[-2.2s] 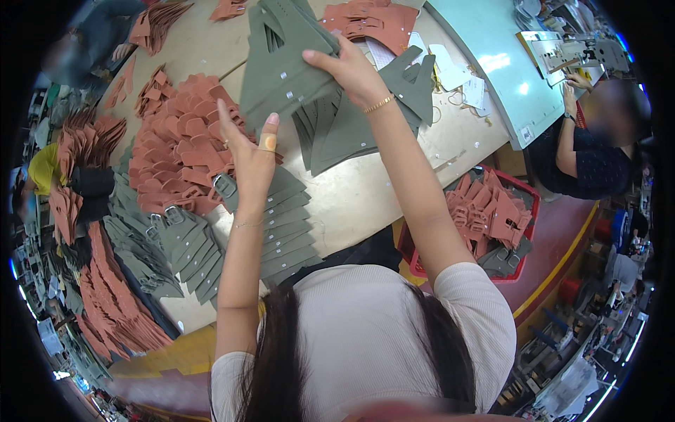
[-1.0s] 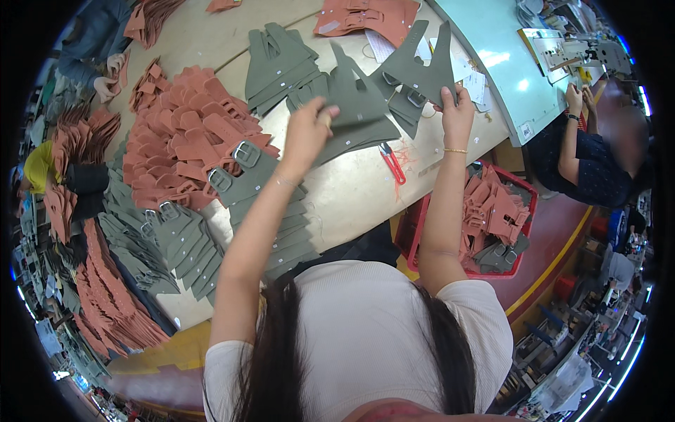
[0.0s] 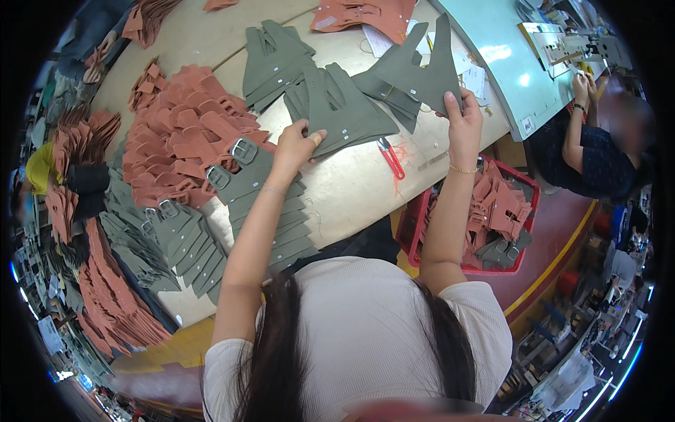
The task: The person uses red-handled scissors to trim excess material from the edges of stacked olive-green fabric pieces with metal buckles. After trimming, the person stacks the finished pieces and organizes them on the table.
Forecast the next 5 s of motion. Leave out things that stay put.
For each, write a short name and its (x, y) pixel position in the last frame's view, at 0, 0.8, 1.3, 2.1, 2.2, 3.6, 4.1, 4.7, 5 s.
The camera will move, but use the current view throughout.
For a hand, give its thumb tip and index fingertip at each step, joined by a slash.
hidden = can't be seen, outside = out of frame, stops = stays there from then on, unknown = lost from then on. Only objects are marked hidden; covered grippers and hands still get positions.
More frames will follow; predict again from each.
olive-green slotted piece: (424, 74) (427, 79) (348, 104) (336, 97) (335, 95) (398, 81) stops
olive-green slotted piece: (340, 114) (268, 47) stops
stack of olive-green slotted pieces: (335, 118) (335, 118) (335, 118) (330, 121) (331, 118) (343, 149) stops
olive-green slotted piece: hidden hidden hidden hidden hidden (352, 144) (291, 87) (284, 40) (293, 27)
left hand: (325, 130)/(314, 140) (246, 61)/(235, 50) (285, 81)/(273, 58) (322, 125)/(297, 112) (327, 124)/(304, 109) (330, 163)/(314, 149) (272, 191)/(266, 180) (174, 296)/(176, 292) (174, 304)/(177, 299)
right hand: (448, 92)/(445, 91) (456, 98)/(451, 91) (374, 116)/(383, 107) (366, 98)/(370, 87) (368, 97)/(372, 86) (391, 156)/(402, 142) (330, 72)/(335, 67) (294, 30)/(303, 16) (303, 23)/(315, 13)

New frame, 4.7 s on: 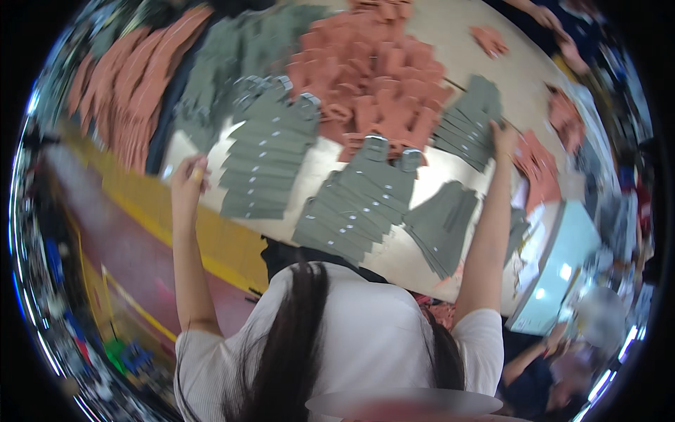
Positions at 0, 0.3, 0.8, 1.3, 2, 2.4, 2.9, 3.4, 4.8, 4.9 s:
olive-green slotted piece: (477, 114) (487, 112) (501, 105) (526, 142) (470, 180) (469, 178) (469, 179) (462, 182) (452, 184) (451, 183)
left hand: (204, 160)/(206, 157) (192, 164)/(197, 161) (212, 158)/(221, 156) (247, 103)/(244, 97) (224, 185)/(230, 192) (230, 176)/(237, 184) (227, 196)/(230, 199) (230, 205)/(224, 204) (362, 160)/(348, 152) (365, 155)/(349, 149)
right hand: (490, 119)/(502, 118) (496, 121)/(506, 124) (509, 109)/(511, 106) (536, 151)/(537, 143) (485, 200)/(482, 196) (485, 198)/(482, 196) (485, 196)/(482, 196) (479, 198)/(478, 193) (472, 195)/(472, 189) (472, 194)/(471, 189)

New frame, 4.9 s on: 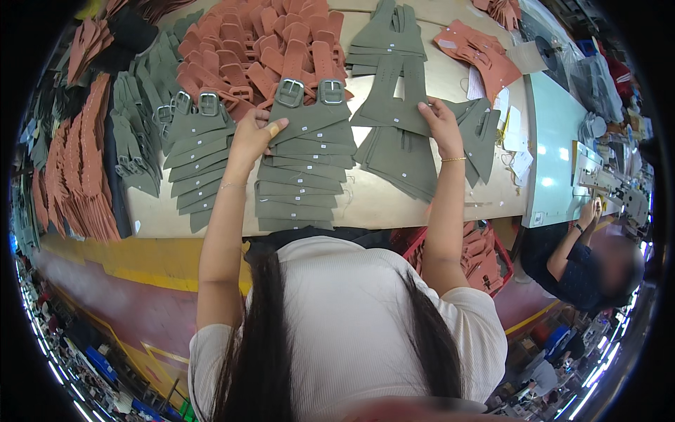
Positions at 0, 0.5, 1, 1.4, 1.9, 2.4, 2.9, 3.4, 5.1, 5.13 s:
olive-green slotted piece: (393, 103) (393, 104) (393, 103) (394, 103) (398, 102) (325, 113) (318, 117) (132, 202) (124, 211) (124, 211)
olive-green piece with metal buckles: (308, 115) (308, 115) (309, 116) (313, 117) (322, 114) (298, 141) (298, 110) hidden hidden hidden
left hand: (287, 118)/(273, 120) (287, 115)/(275, 118) (290, 123)/(282, 124) (297, 117)/(280, 102) (309, 117)/(305, 100) (265, 93)/(296, 107) (298, 132)/(290, 98) (136, 215)/(132, 213) (137, 162)/(136, 162) (138, 162)/(137, 161)
right hand: (419, 104)/(418, 101) (419, 103)/(416, 105) (417, 105)/(414, 104) (420, 102)/(416, 103) (423, 99)/(420, 94) (358, 109)/(354, 101) (379, 108)/(372, 104) (380, 96)/(374, 94) (412, 171)/(436, 154) (412, 171)/(435, 154)

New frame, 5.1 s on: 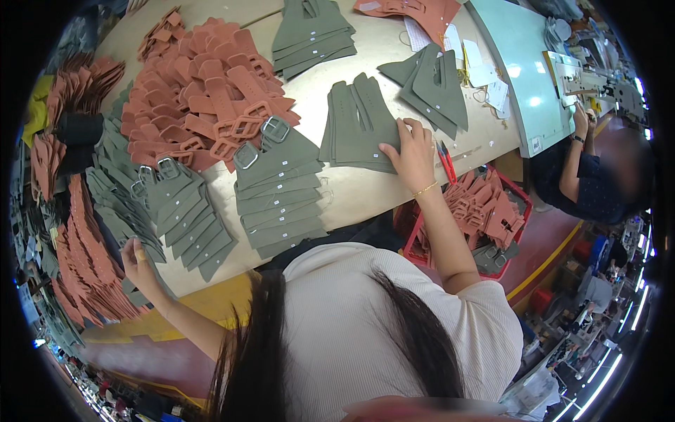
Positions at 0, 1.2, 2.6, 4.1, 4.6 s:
olive-green slotted piece: (367, 132) (314, 21) (377, 122) stops
left hand: (135, 241)/(134, 240) (161, 256)/(158, 254) (176, 258)/(176, 258) (207, 263)/(185, 257) (197, 260)/(170, 248)
right hand: (385, 147)/(402, 121) (338, 34)/(353, 30) (402, 127)/(410, 114) stops

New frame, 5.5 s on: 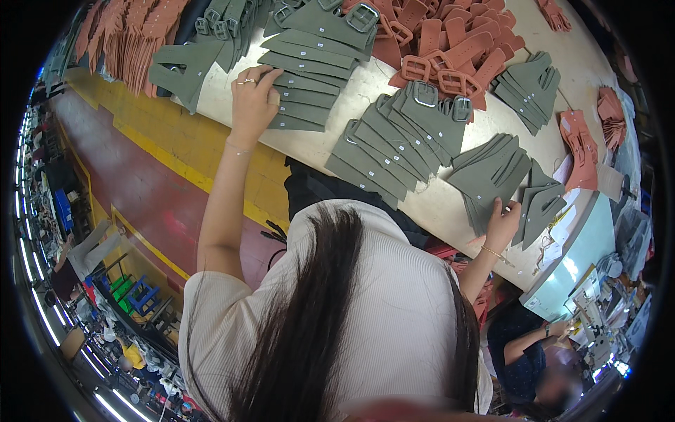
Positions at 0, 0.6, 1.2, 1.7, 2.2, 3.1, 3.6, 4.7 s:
olive-green piece with metal buckles: (301, 98) (294, 95) (299, 91) (389, 84) (481, 159) (366, 180) (362, 181) (420, 125)
olive-green piece with metal buckles: (435, 119) (435, 119) (435, 119) (435, 119) (435, 119) (435, 119) (427, 116) (442, 95)
left hand: (269, 89)/(281, 70) (255, 90)/(248, 86) (245, 70)/(240, 76) (287, 63)/(291, 31) (454, 135)/(472, 109) (332, 168)/(337, 155) (338, 170)/(345, 155) (397, 110)/(388, 92)
right hand: (498, 198)/(507, 205) (497, 200)/(505, 205) (494, 199)/(504, 204) (494, 198)/(504, 204) (495, 197)/(505, 203) (498, 196)/(509, 199) (424, 137)/(436, 126) (461, 121)/(462, 115)

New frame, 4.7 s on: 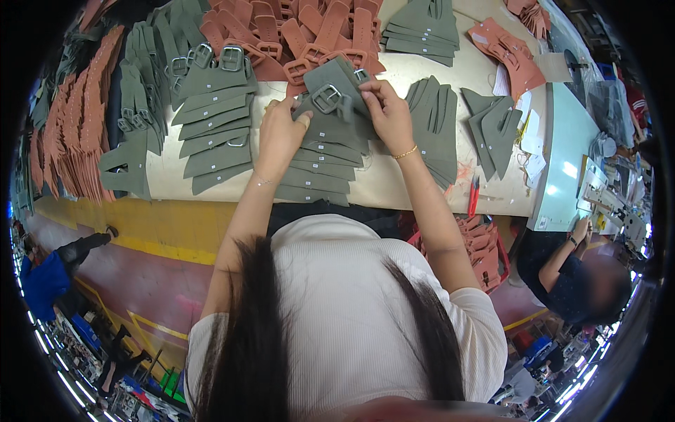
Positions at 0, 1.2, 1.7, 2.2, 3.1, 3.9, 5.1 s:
olive-green slotted piece: (432, 124) (432, 124) (432, 124) (418, 132) (421, 133) (344, 102) (127, 165)
olive-green piece with metal buckles: (332, 118) (115, 170) (128, 167) (126, 163) (127, 162) (127, 162) hidden
olive-green piece with metal buckles: (337, 80) (340, 107) stops
left hand: (307, 116)/(292, 105) (91, 166)/(90, 173) (133, 185)/(137, 193) (117, 167)/(100, 192) (124, 123)/(95, 139) (295, 138)/(292, 113) (146, 165)/(132, 164)
right hand: (366, 93)/(365, 87) (407, 111)/(405, 105) (457, 132)/(460, 127) (435, 149)/(457, 144) (449, 140)/(457, 143) (422, 127)/(425, 124) (439, 127)/(442, 126)

